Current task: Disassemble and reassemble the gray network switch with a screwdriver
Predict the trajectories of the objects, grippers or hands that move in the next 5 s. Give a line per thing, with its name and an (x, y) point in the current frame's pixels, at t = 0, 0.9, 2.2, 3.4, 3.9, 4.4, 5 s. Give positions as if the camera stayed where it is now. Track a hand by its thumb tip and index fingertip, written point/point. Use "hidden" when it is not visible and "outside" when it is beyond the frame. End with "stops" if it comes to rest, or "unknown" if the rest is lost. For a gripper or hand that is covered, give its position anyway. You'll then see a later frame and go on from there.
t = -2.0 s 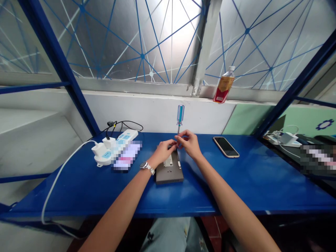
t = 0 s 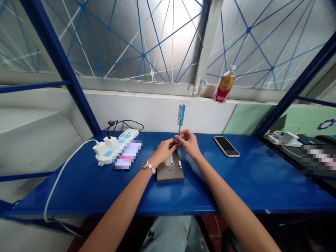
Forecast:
blue-handled screwdriver: (180, 122) (192, 121) (199, 132) (197, 129) (190, 146) stops
gray network switch base with circuit board: (170, 167) (170, 164) (170, 164) (172, 163) (171, 163) (171, 163) (172, 156)
left hand: (177, 145)/(179, 146) (176, 144)/(177, 144) (146, 152)/(146, 152) (171, 148)/(169, 141) (170, 148)/(168, 142) (169, 146)/(168, 141) (164, 138)/(164, 132)
right hand: (176, 136)/(179, 135) (186, 130)/(183, 131) (193, 131)/(193, 134) (192, 134)/(192, 137) (192, 153)/(193, 154) (192, 153)/(194, 152) (176, 154)/(175, 144)

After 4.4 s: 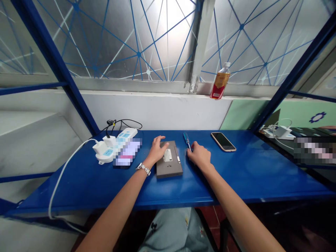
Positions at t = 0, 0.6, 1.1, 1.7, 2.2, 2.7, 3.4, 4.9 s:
blue-handled screwdriver: (188, 143) (187, 141) (187, 141) (187, 141) (187, 141) (187, 141) (187, 141) (173, 115)
gray network switch base with circuit board: (169, 159) (169, 151) (177, 140) (171, 144) (166, 147) (171, 157) (172, 162) (171, 160)
gray metal switch cover: hidden hidden (177, 136) (169, 150) (185, 136) (164, 128) (163, 134) (163, 134)
left hand: (167, 143)/(166, 138) (162, 135)/(161, 130) (156, 130)/(162, 137) (160, 133)/(166, 137) (157, 132)/(163, 137) (166, 139)/(163, 138) (162, 147)/(161, 147) (176, 139)/(179, 141)
right hand: (189, 148)/(192, 148) (174, 150)/(173, 140) (181, 147)/(185, 141) (178, 146)/(180, 151) (193, 134)/(194, 139) (172, 131)/(171, 129) (182, 137)/(187, 133) (172, 118)/(175, 113)

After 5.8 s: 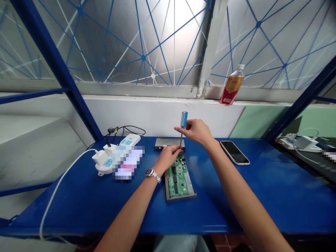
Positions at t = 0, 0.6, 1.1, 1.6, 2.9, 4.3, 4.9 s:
right hand: (176, 128)/(188, 132) (177, 130)/(187, 133) (176, 131)/(189, 136) (180, 134)/(184, 138) (178, 133)/(185, 134) (181, 141)/(181, 140) (179, 141)/(180, 140)

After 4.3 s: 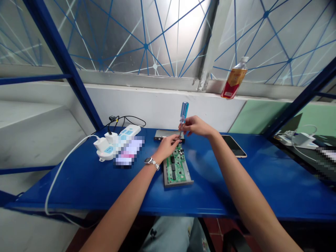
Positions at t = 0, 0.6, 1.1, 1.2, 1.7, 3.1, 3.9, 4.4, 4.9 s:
blue-handled screwdriver: (183, 120) (182, 120) (182, 120) (182, 121) (182, 121) (182, 120) (204, 128) (201, 133) (201, 134)
left hand: (181, 140)/(182, 138) (180, 140)/(183, 138) (182, 140)/(182, 138) (181, 140)/(183, 138) (182, 141)/(182, 139) (182, 141)/(181, 142) (174, 146)/(174, 142) stops
right hand: (180, 131)/(180, 130) (179, 130)/(179, 130) (179, 131)/(180, 131) (179, 131)/(179, 131) (178, 133)/(181, 131) (177, 133)/(181, 130) (199, 125)/(200, 129) (197, 130)/(199, 133) (195, 131)/(197, 135)

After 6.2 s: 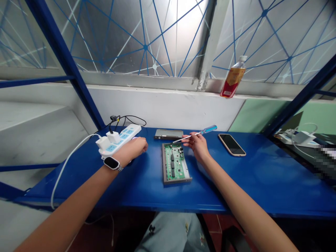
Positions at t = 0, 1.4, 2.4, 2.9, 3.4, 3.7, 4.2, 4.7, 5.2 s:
blue-handled screwdriver: (197, 134) (173, 121) stops
left hand: (144, 150)/(143, 153) (167, 147)/(171, 144) (172, 141)/(174, 139) (172, 141)/(174, 141) (172, 141)/(174, 141) stops
right hand: (190, 132)/(192, 134) (169, 128)/(169, 130) (165, 120)/(175, 125) (168, 121)/(174, 125) (166, 122)/(176, 126) (168, 122)/(174, 126) (166, 120)/(178, 126) (168, 122)/(172, 126) (167, 124)/(174, 125)

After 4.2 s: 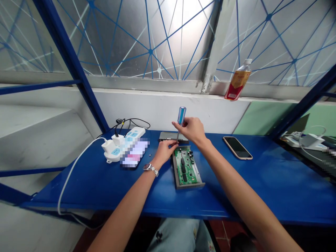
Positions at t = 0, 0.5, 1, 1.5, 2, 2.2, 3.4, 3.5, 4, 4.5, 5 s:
right hand: (173, 123)/(184, 129) (175, 125)/(179, 129) (174, 127)/(181, 128) (174, 127)/(178, 126) (175, 125)/(176, 125) (174, 125)/(177, 123) (175, 131)/(176, 132) (175, 132)/(176, 131) (174, 133)/(176, 134) (174, 133)/(179, 134) (174, 133)/(177, 132)

